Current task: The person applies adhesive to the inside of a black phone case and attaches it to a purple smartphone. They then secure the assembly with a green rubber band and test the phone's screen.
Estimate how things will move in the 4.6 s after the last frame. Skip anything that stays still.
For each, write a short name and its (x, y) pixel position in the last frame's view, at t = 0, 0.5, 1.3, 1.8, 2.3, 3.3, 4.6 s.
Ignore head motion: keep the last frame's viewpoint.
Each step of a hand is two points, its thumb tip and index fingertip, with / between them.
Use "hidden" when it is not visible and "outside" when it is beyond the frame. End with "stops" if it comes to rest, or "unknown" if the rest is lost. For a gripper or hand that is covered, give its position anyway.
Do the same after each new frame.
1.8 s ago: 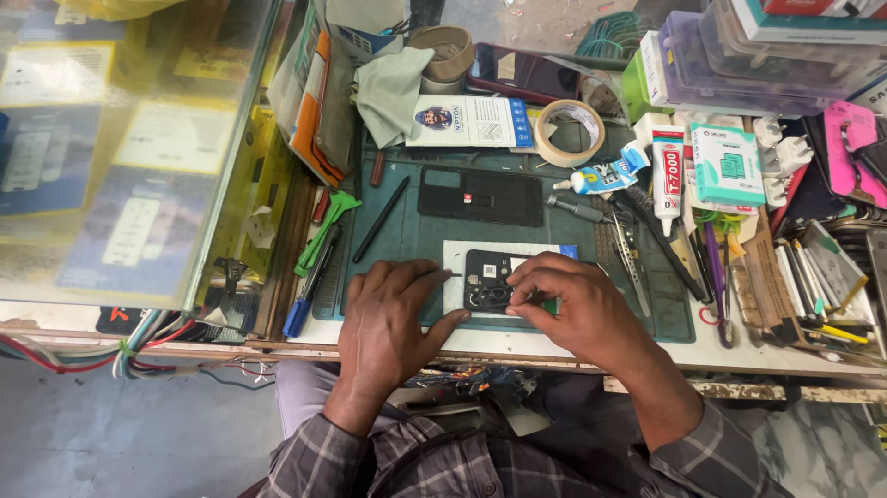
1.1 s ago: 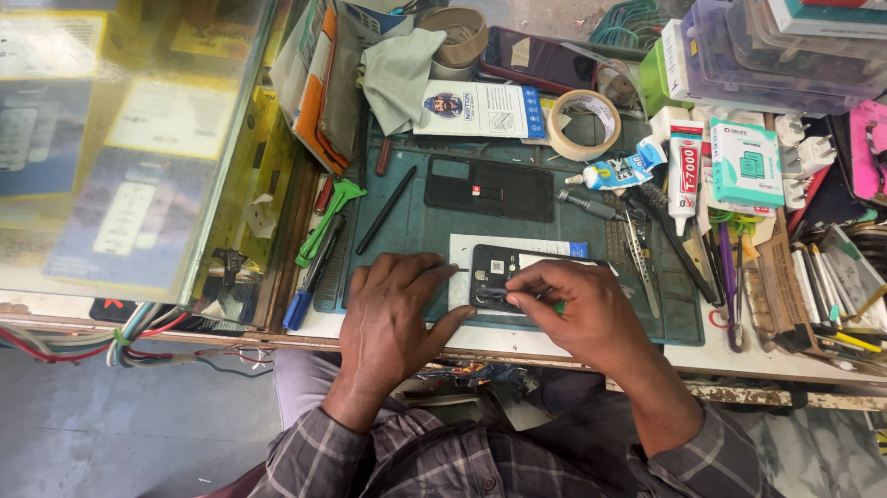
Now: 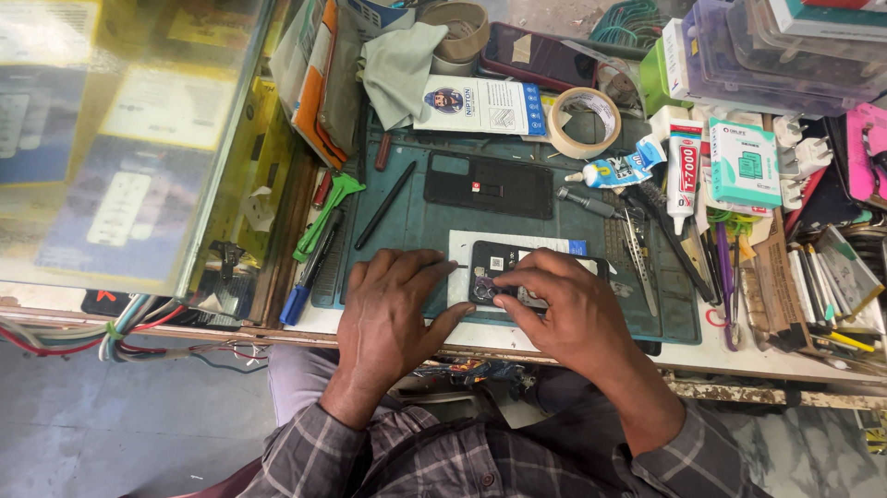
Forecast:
purple camera lens cover: (489, 286) (492, 289) (497, 314) (502, 331) (493, 318) (497, 296) (497, 294)
left hand: (467, 311)/(446, 266) (467, 311)/(447, 265) (474, 325)/(468, 286) (490, 352)/(493, 303) (488, 342)/(470, 308) (467, 315)/(457, 302) (483, 301)/(482, 283)
right hand: (497, 302)/(502, 283) (497, 312)/(495, 278) (518, 316)/(509, 302) (524, 329)/(505, 316) (523, 342)/(514, 306) (519, 319)/(514, 294) (512, 308)/(516, 286)

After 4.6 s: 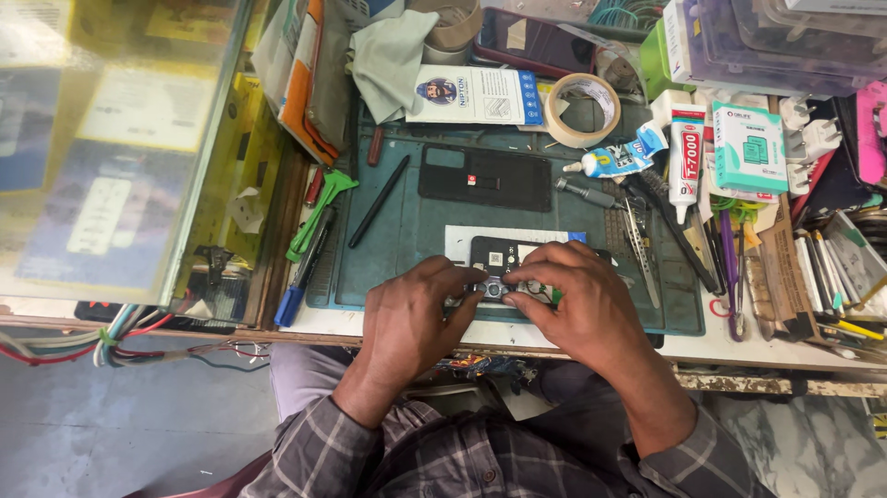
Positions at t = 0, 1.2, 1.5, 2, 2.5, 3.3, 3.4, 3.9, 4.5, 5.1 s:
black phone back cover: (485, 178) (485, 178) (485, 178) (485, 178) (472, 192) (528, 242) (529, 400) (513, 474) (518, 465) outside
SIM tray with red card: (482, 181) (482, 181) (476, 179) (423, 218) (422, 229) stops
left hand: (478, 296)/(477, 277) (477, 306)/(471, 273) (475, 303)/(468, 273) (474, 304)/(467, 274) (474, 305)/(466, 276) (445, 296)/(423, 235) (431, 363)/(407, 253) (421, 401)/(423, 320) (477, 386)/(488, 355) (504, 401)/(518, 377)
right hand: (508, 301)/(512, 279) (507, 204)/(505, 187) (472, 182)/(477, 171) (424, 222)/(424, 209) (487, 208)/(477, 148) (527, 235)/(533, 228) (500, 338)/(505, 337) (460, 442)/(476, 424) (513, 379)/(512, 357) (526, 365)/(528, 373)

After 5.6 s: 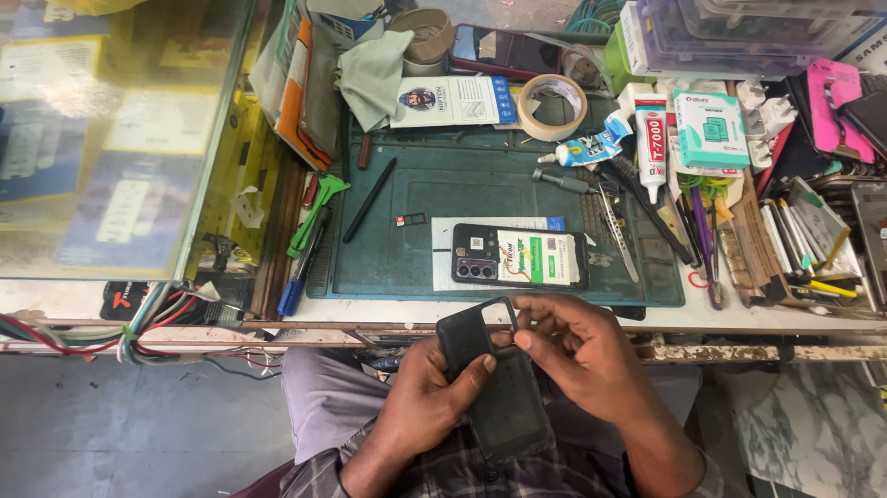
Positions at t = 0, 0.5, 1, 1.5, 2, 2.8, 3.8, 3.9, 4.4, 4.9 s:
black phone back cover: (496, 379) (521, 383) (503, 344) (482, 329) (474, 328) (484, 339) (491, 347) (493, 349) (498, 332) (560, 287)
left hand: (493, 362)/(507, 347) (520, 368)/(535, 353) (495, 327)/(509, 308) (497, 328)/(497, 319) (493, 326)/(495, 321) (505, 334)/(506, 328) (508, 342)/(510, 337) (510, 347)/(509, 343) (514, 322)/(514, 329) (504, 333)/(508, 350)
right hand: (526, 333)/(515, 312) (558, 299)/(542, 319) (547, 343)/(545, 335) (549, 363)/(551, 363) (550, 376)/(542, 364) (530, 352)/(537, 364) (531, 340)/(527, 337) (526, 335)/(529, 334) (535, 356)/(551, 358) (564, 326)/(567, 327)

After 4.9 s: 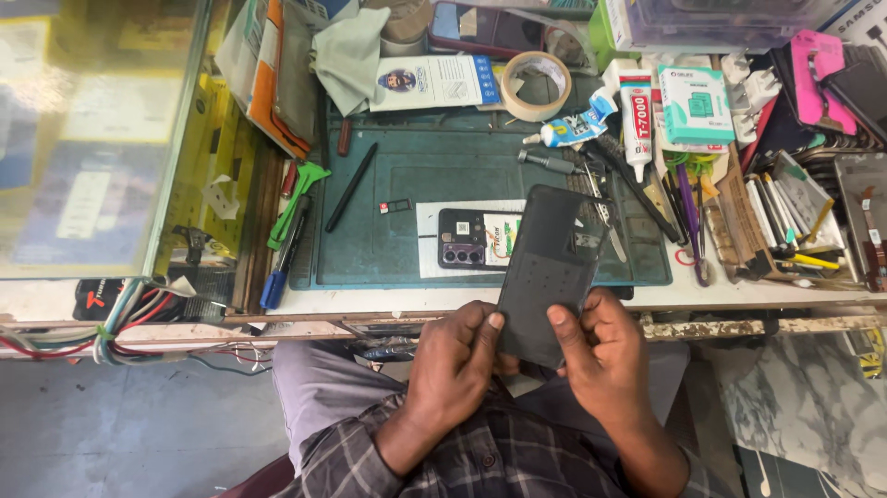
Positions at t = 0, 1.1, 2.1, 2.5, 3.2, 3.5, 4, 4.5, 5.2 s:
black phone back cover: (550, 274) (494, 283) (437, 314) (395, 298) (370, 268) (368, 254) (360, 255) (408, 183) (444, 162)
opened smartphone with exposed battery: (496, 239) (496, 239) (496, 239) (496, 239) (518, 237) (507, 241) stops
small white glue cap: (639, 174) (639, 174) (639, 174) (639, 174) (639, 174) (639, 174) (639, 174) (646, 167) (655, 157)
left hand: (495, 321)/(499, 339) (456, 348)/(474, 323) (433, 358)/(438, 345) (395, 338)/(403, 331) (373, 305)/(379, 299) (370, 290)/(377, 281) (360, 288)/(368, 285) (412, 220)/(419, 205) (446, 199)/(453, 199)
right hand: (555, 314)/(558, 314) (520, 347)/(514, 306) (500, 344)/(510, 349) (530, 362)/(532, 353) (560, 262)/(564, 216) (551, 271)/(558, 217) (531, 274)/(546, 201) (590, 191)/(613, 155) (649, 154)/(663, 155)

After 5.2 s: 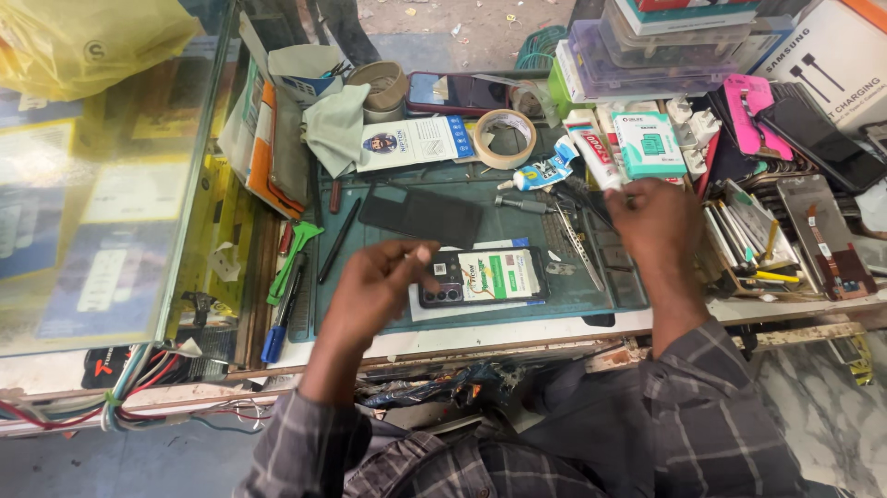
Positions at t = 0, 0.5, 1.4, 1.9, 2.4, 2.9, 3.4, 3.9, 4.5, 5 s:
black phone back cover: (421, 216) (421, 216) (421, 216) (421, 216) (421, 216) (428, 197) (378, 339) (442, 420) (422, 397) (431, 388)
white and red T-7000 glue tube: (593, 152) (505, 371) (468, 378) (457, 314) (593, 292) (588, 305) (583, 318) (566, 334) (493, 440) (438, 459)
small white glue cap: (617, 194) (562, 373) (573, 329) (609, 248) stops
left hand: (426, 250)/(433, 249) (510, 399)/(499, 335) (460, 401)/(459, 407) (470, 341)/(470, 330) (415, 230)/(368, 214) (404, 199)/(367, 174) (294, 269)/(302, 261) (376, 400)/(452, 353) (397, 333)/(462, 313) (405, 327)/(471, 317)
right hand: (609, 192)/(623, 192) (558, 361)/(563, 370) (571, 344)/(569, 329) (583, 267)/(595, 239) (599, 328)/(588, 307) (589, 335)/(581, 314) (595, 345)/(584, 323) (597, 351)/(576, 336) (539, 446)/(524, 407) (495, 458)/(482, 416)

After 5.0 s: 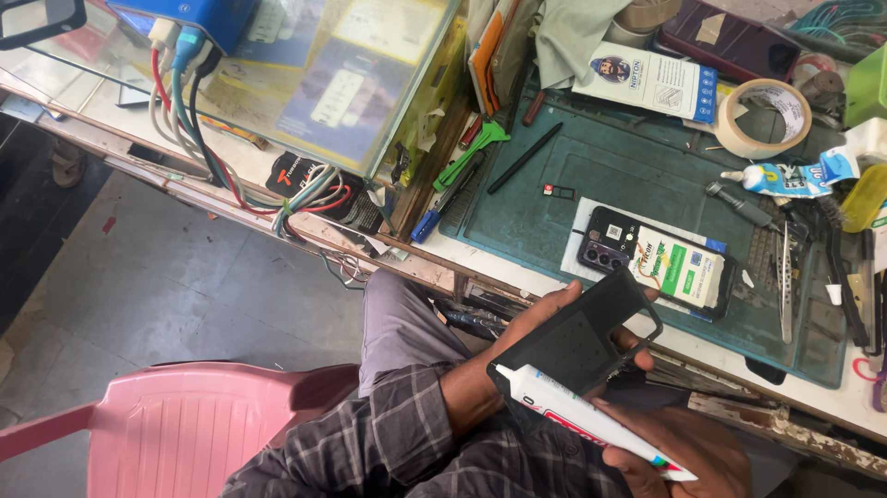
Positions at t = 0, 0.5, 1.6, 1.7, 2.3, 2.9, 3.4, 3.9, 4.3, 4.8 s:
white and red T-7000 glue tube: (589, 422) (583, 427) (600, 416) (600, 416) (613, 406) (624, 401) (635, 392) (646, 387) (651, 382) (668, 377)
left hand: (571, 275)/(645, 299) (571, 276)/(644, 297) (569, 281)/(638, 301) (569, 280)/(638, 302) (565, 282)/(637, 302) (562, 284)/(634, 302) (561, 285)/(629, 313) (561, 289)/(632, 323) (563, 289)/(629, 327) (563, 293)/(621, 352)
right hand: (610, 444)/(609, 398) (600, 451)/(610, 404) (622, 440)/(626, 398) (620, 439)/(626, 397) (633, 429)/(640, 391) (645, 423)/(652, 387) (651, 413)/(665, 379) (668, 405)/(673, 376) (673, 404)/(682, 376) (690, 397)/(698, 372)

